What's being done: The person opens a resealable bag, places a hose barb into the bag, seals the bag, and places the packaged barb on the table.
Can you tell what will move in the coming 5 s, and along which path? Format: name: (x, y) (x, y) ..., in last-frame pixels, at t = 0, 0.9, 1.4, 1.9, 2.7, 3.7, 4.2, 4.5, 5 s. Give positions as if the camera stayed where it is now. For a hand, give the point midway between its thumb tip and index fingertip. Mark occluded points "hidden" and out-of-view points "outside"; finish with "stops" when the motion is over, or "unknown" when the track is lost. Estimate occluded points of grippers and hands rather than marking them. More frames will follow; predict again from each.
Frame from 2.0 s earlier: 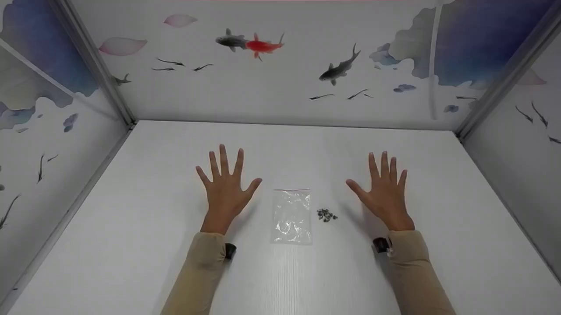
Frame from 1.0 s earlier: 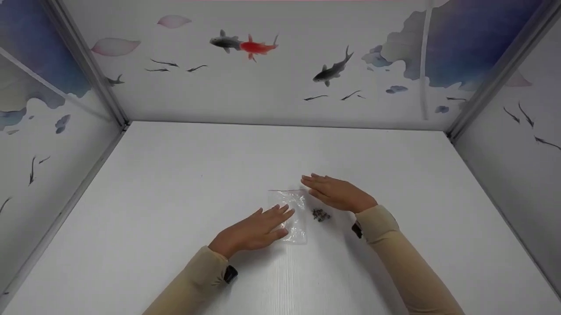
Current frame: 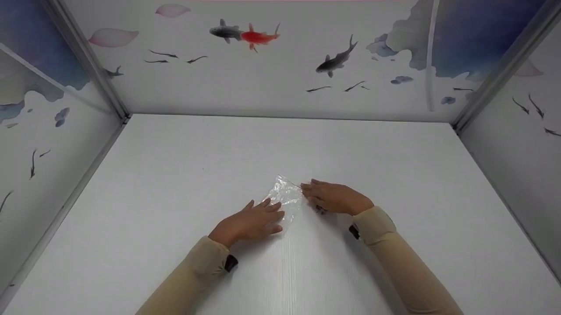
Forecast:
clear resealable plastic bag: (280, 203) (273, 195) stops
left hand: (287, 221) (276, 207) (275, 205) (290, 198) (298, 199) stops
right hand: (309, 194) (307, 212) (304, 215) (308, 191) (304, 191) (299, 195) stops

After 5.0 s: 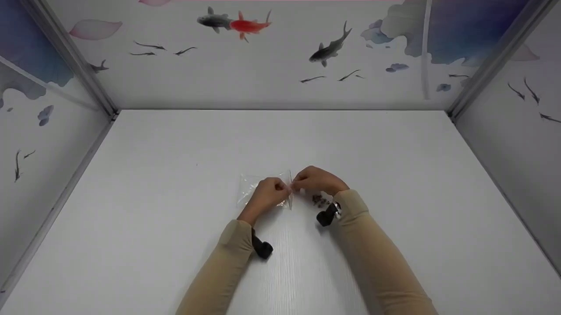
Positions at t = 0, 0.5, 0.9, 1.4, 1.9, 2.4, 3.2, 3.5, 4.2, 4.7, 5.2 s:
clear resealable plastic bag: (266, 191) (268, 191) (271, 191) (277, 191) (284, 192) stops
left hand: (292, 193) (292, 190) (292, 186) (287, 184) (282, 187) (279, 194) (281, 194) (286, 186) (298, 190) stops
right hand: (298, 189) (299, 188) (303, 186) (304, 186) (309, 188) (312, 190) (314, 191) (311, 190) (306, 191) (311, 191) (326, 197)

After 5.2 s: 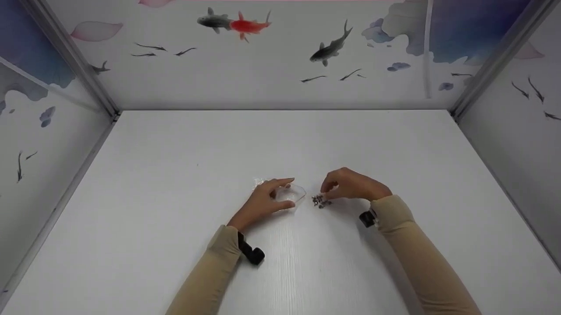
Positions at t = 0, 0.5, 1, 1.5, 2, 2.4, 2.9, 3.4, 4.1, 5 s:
small metal hose barb: (330, 203) (328, 202) (327, 202) (327, 201) (322, 195) (311, 190) (299, 191) (288, 190) stops
right hand: (327, 198) (333, 204) (332, 205) (332, 203) (327, 196) (317, 191) (304, 191) (307, 191) (317, 196) (316, 198)

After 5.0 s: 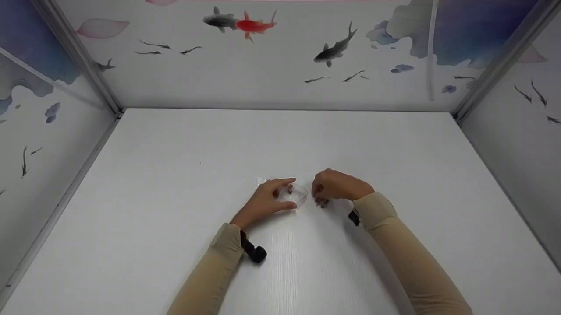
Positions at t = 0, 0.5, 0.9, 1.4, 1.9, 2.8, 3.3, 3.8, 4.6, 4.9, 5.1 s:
small metal hose barb: (315, 198) (314, 196) (311, 191) (305, 187) (298, 188) (289, 193) stops
right hand: (318, 198) (317, 196) (317, 193) (310, 189) (304, 190) (313, 191) (322, 193) stops

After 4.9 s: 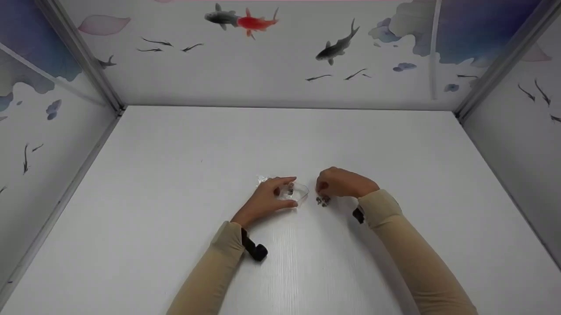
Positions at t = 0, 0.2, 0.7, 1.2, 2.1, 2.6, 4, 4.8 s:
small metal hose barb: (319, 195) (317, 193) (314, 187) (307, 185) (294, 198) stops
right hand: (323, 194) (322, 193) (319, 189) (311, 188) (307, 189) (313, 192) (320, 199) (319, 194)

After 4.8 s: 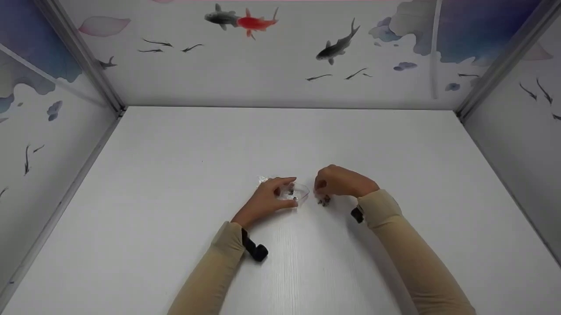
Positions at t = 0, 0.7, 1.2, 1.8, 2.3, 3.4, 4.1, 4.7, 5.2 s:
small metal hose barb: (316, 194) (307, 187) (300, 190) (299, 196) stops
right hand: (320, 194) (311, 188) (306, 189) (310, 190) (320, 191) (327, 196) (326, 195) (326, 195) (324, 191)

